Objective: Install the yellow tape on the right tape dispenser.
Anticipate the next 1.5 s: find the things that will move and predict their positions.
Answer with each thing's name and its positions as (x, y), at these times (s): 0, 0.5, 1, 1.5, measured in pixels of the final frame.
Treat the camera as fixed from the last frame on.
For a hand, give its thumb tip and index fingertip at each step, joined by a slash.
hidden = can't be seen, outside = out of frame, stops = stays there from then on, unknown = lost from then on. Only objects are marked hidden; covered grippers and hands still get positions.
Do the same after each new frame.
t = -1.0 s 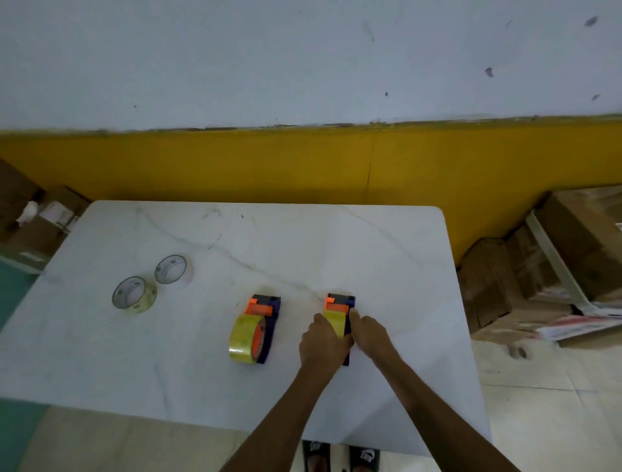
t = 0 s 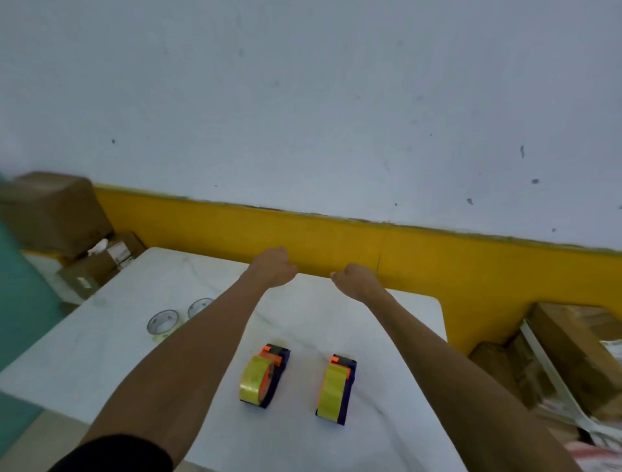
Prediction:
left hand: (293, 265)/(282, 259) (209, 270)/(206, 260) (112, 311)/(118, 298) (79, 382)/(93, 359)
right hand: (337, 274)/(344, 282) (255, 290)/(270, 304) (160, 332)/(197, 329) (138, 416)/(189, 391)

